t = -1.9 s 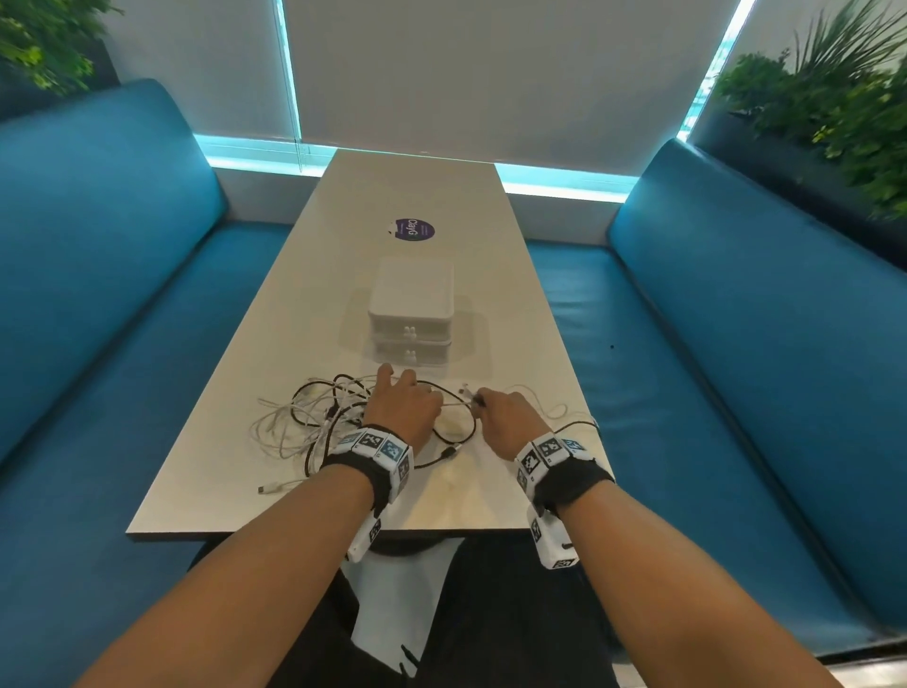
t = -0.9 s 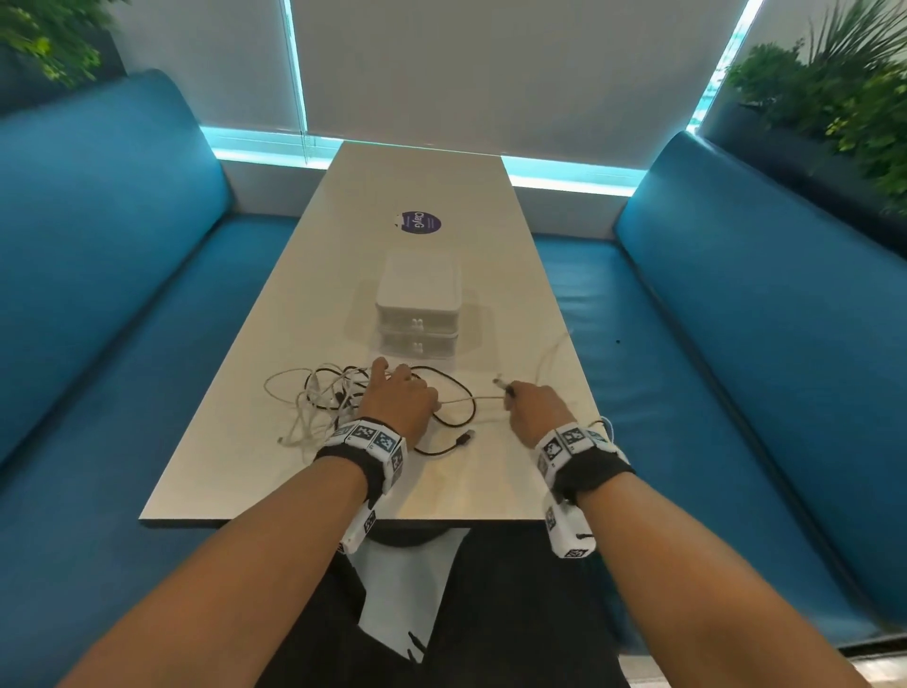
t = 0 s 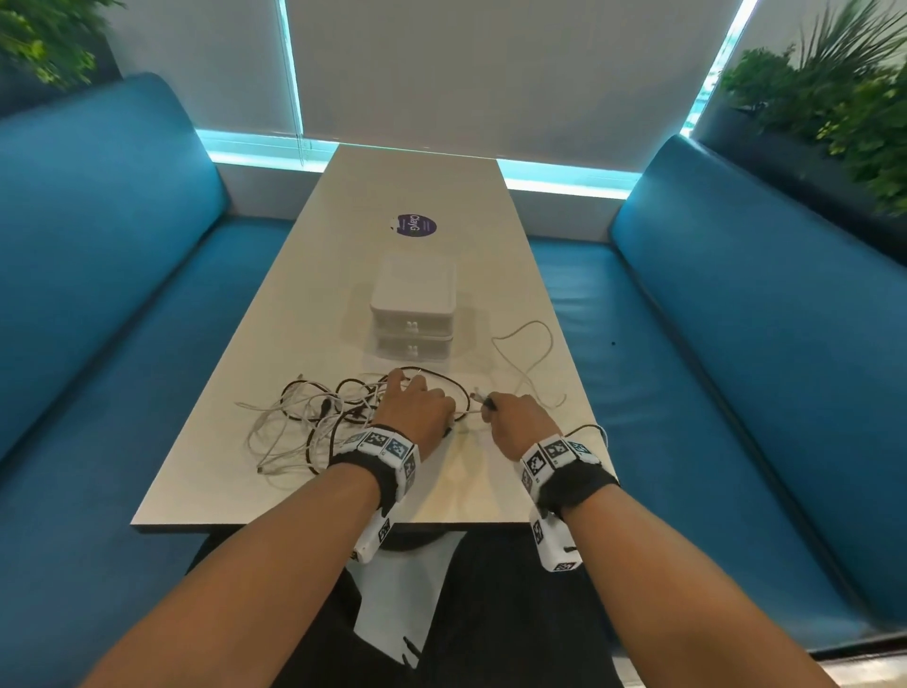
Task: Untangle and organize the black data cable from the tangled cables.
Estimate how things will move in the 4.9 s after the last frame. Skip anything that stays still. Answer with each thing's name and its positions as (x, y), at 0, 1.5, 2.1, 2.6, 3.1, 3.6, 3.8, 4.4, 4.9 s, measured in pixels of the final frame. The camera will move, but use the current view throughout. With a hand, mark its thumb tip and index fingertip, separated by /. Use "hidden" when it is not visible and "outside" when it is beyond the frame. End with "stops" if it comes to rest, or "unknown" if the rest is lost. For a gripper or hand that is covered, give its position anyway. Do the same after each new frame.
tangle of white cables: (309, 423) (300, 423) (292, 423) (290, 420) stops
white data cable: (527, 348) (550, 361) (615, 414) (569, 393) (548, 387) (528, 384) stops
black data cable: (451, 386) (451, 390) (453, 389) (450, 390) (432, 402) (427, 407) (424, 411) stops
left hand: (443, 410)/(443, 415) (432, 395)/(421, 393) (422, 392)/(426, 366) (426, 378)/(422, 360) (395, 388)/(427, 363) (418, 385)/(432, 378) (418, 382)/(432, 374) (411, 385)/(430, 378) (415, 394)/(432, 383)
right hand: (494, 411)/(489, 421) (562, 417)/(551, 422) (577, 421)/(568, 423) (502, 397)/(500, 408) (473, 404)/(476, 417) (440, 396)/(437, 391) (435, 410)/(447, 427) (439, 398)/(441, 405) (432, 406)/(434, 409)

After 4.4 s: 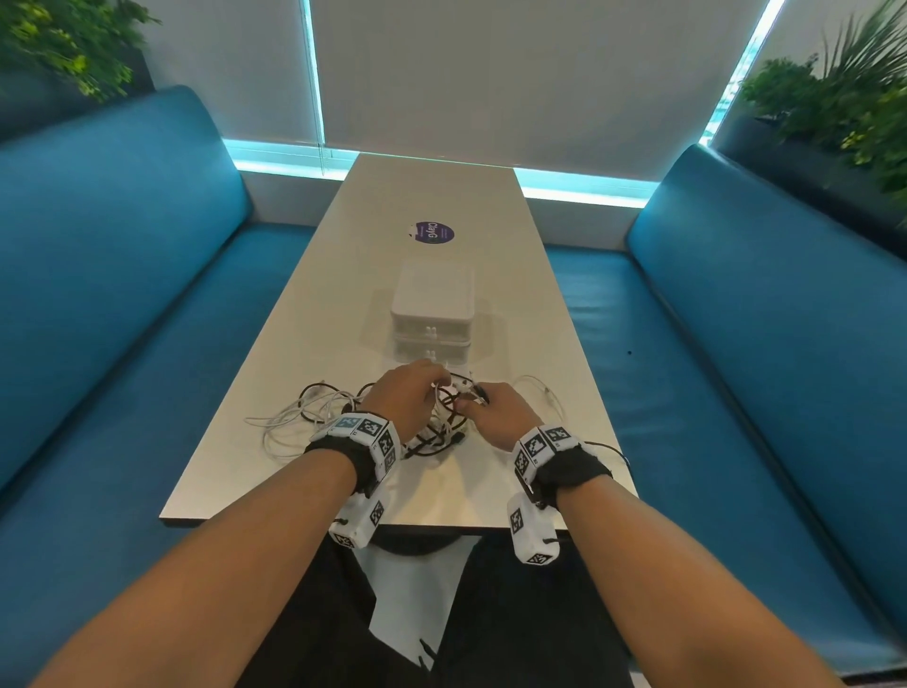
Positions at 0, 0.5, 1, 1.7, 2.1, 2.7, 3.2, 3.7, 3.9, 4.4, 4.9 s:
white data cable: (546, 392) (543, 391) (543, 389) (568, 395) (577, 405) (569, 398) (568, 398) (577, 406) (566, 409) (593, 410) (593, 412)
black data cable: (444, 414) (441, 418) (446, 409) (474, 400) (497, 386) (470, 382) (468, 388) (466, 391) (447, 379) (478, 401) (479, 403)
left hand: (430, 389)/(449, 383) (434, 398)/(451, 388) (412, 413)/(440, 396) (434, 397)/(457, 376) (495, 418)/(481, 407) (479, 419)/(472, 426) (477, 438)/(465, 437) (470, 438)/(465, 447) (461, 430)/(458, 438) (477, 409)/(471, 416) (453, 401)/(452, 408)
right hand: (458, 403)/(459, 410) (450, 410)/(452, 414) (467, 434)/(453, 428) (494, 391)/(506, 408) (505, 383)/(501, 408) (479, 388)/(485, 413) (503, 389)/(501, 408) (492, 363)/(487, 387) (466, 402)/(471, 425) (518, 381)/(518, 390) (521, 402)/(523, 416)

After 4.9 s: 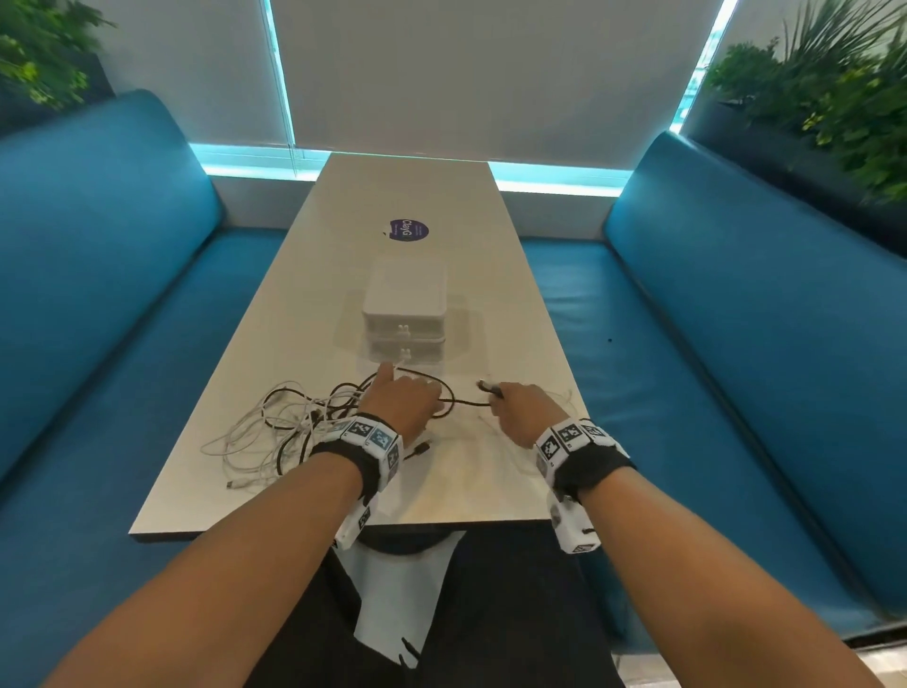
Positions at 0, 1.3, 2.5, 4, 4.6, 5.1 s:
tangle of white cables: (283, 428) (293, 433) (297, 425) (299, 425) (307, 427) (307, 425)
white data cable: (567, 401) (579, 400) (591, 380) (602, 402) (584, 401) (599, 396)
left hand: (427, 399)/(427, 406) (448, 421)/(437, 420) (417, 412)/(421, 410) (406, 413)/(419, 419) (427, 414)/(422, 416) (421, 421)/(415, 412)
right hand: (496, 395)/(499, 409) (476, 386)/(478, 365) (514, 385)/(511, 387) (529, 391)/(528, 387) (459, 408)/(464, 411) (496, 399)/(505, 404)

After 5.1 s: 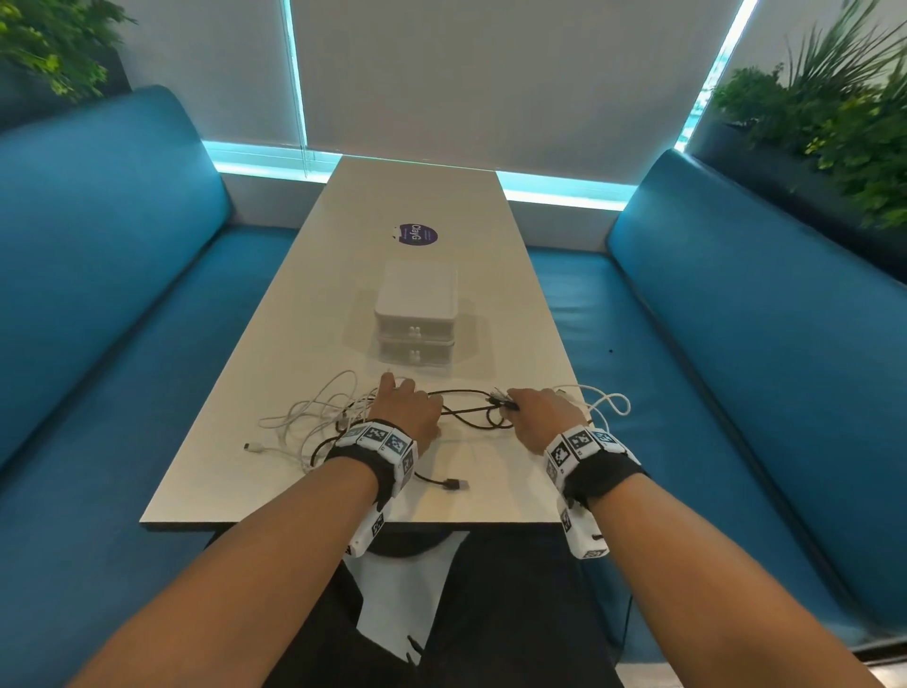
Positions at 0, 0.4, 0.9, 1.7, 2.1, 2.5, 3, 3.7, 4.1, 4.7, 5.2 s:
tangle of white cables: (317, 421) (309, 423) (319, 423) (318, 425) (327, 428) (327, 428) (322, 434) (332, 433) stops
white data cable: (605, 403) (614, 403) (597, 412) (605, 409) (600, 415) (586, 404) (596, 413) stops
black data cable: (475, 409) (483, 414) (469, 415) (499, 412) (491, 407) (512, 400) (480, 407) (556, 412) (559, 416) (486, 402) (484, 403)
black data cable: hidden hidden (424, 491) (432, 475) (432, 477) (432, 482) (452, 449) (479, 448) (467, 443) (469, 433) (467, 442)
left hand: (429, 421)/(424, 413) (436, 416)/(418, 421) (437, 420)/(425, 429) (443, 420)/(424, 414) (429, 427)/(433, 418) (437, 426)/(443, 416) (451, 402)/(449, 398) (479, 402)/(475, 393) (444, 436)/(450, 415) (437, 434)/(452, 404) (461, 424)/(456, 409)
right hand: (504, 402)/(512, 408) (521, 407)/(528, 409) (485, 402)/(489, 407) (514, 405)/(519, 410) (506, 408)/(512, 413) (464, 417)/(473, 424) (492, 396)/(500, 404) (493, 400)/(497, 411) (491, 403)/(495, 413) (496, 391)/(502, 399) (499, 392)/(506, 400)

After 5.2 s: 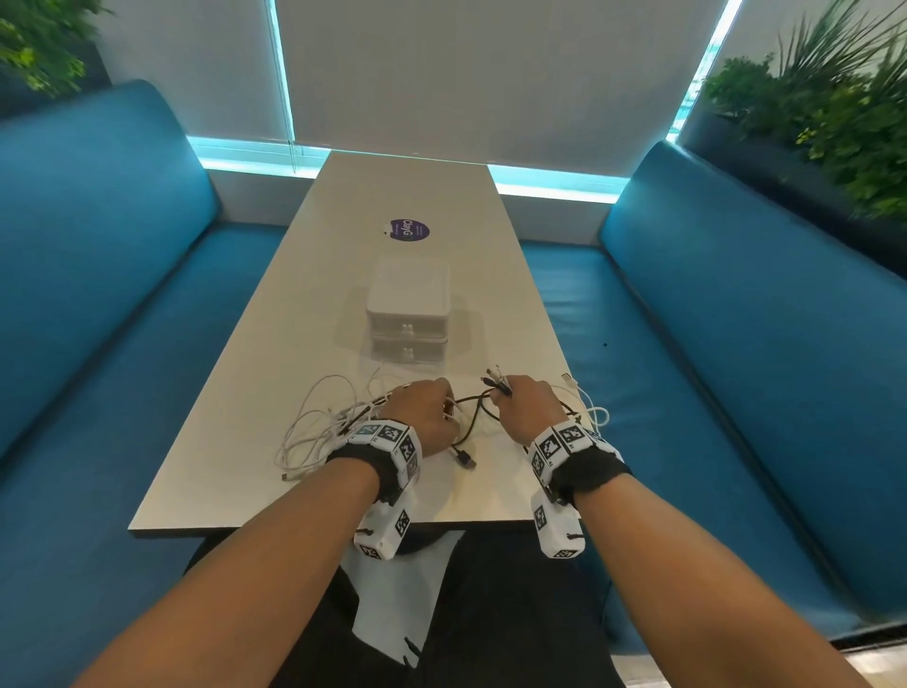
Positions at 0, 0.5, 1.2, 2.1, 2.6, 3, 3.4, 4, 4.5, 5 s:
tangle of white cables: (326, 431) (327, 428) (319, 428) (313, 428) (296, 423) stops
white data cable: (591, 410) (591, 408) (598, 410) (591, 415) (600, 416) (590, 415) (590, 416) (625, 423) (629, 446) (600, 449)
black data cable: (479, 400) (480, 399) (488, 400) (546, 394) (504, 412) (552, 398) (540, 402) (590, 394) (584, 395) (574, 400)
black data cable: (462, 440) (458, 441) (453, 431) (455, 426) (442, 426) (445, 417) (343, 402) (435, 408) (440, 404) (457, 397)
left hand: (456, 422)/(451, 407) (452, 408)/(450, 403) (450, 402)/(442, 390) (443, 406)/(439, 404) (416, 398)/(414, 418) (428, 410)/(425, 420) (448, 415)/(451, 425) (419, 418)/(412, 393) (417, 420)/(419, 413) (431, 411)/(433, 404)
right hand: (494, 389)/(501, 397) (492, 389)/(500, 398) (514, 388)/(520, 396) (488, 401)/(495, 412) (526, 401)/(527, 411) (485, 382)/(492, 397) (466, 414)/(465, 420) (539, 403)/(539, 407) (555, 421)/(549, 424) (494, 396)/(494, 411)

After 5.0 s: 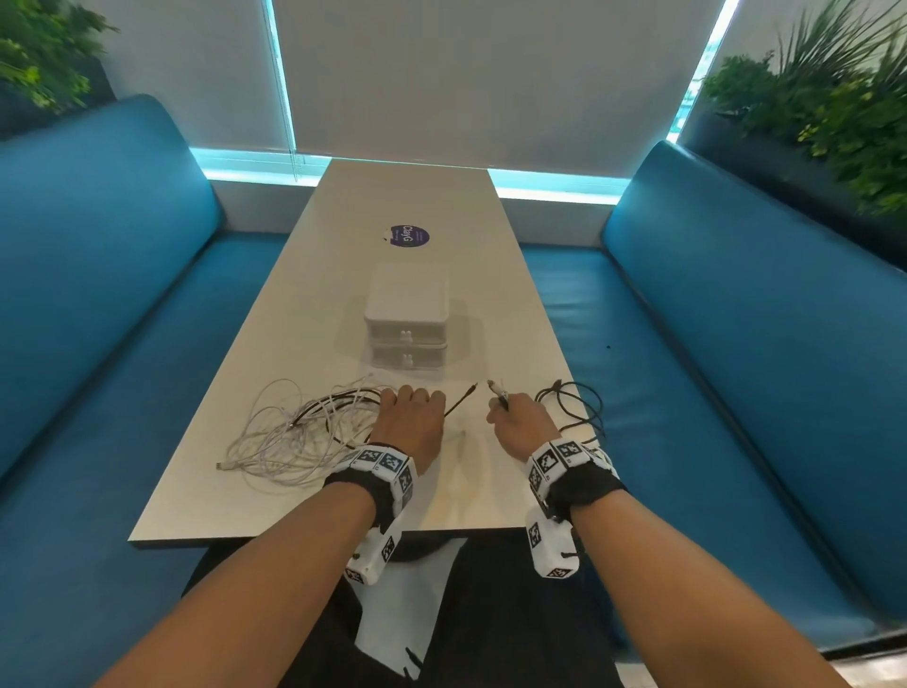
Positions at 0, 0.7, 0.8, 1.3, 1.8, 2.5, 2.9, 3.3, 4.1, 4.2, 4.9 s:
tangle of white cables: (295, 437) (297, 439) (301, 438) (297, 437) (293, 439) (282, 440) (286, 442) (279, 445) (269, 463) (269, 462) (277, 460)
black data cable: (574, 404) (578, 405) (583, 408) (594, 414) (591, 416) (591, 418) (582, 417) (588, 417) (591, 419) stops
black data cable: (456, 403) (473, 420) (477, 424) (475, 435) (457, 431) (464, 413) (454, 414) (472, 412) (470, 421) (467, 418) (473, 406)
left hand: (430, 418)/(433, 411) (449, 427)/(455, 438) (449, 435)/(458, 444) (451, 429)/(443, 441) (441, 428)/(435, 435) (430, 418)/(426, 428) (435, 420)/(435, 426) (430, 423)/(430, 431) (425, 423)/(430, 428) (435, 420)/(429, 429) (433, 401)/(432, 410)
right hand: (494, 402)/(494, 417) (491, 391)/(488, 400) (483, 386)/(477, 399) (496, 375)/(483, 389) (465, 409)/(463, 411) (502, 402)/(505, 403) (464, 423)/(460, 434) (506, 404)/(505, 402) (507, 400)/(513, 405) (491, 393)/(496, 402) (513, 402)/(517, 406)

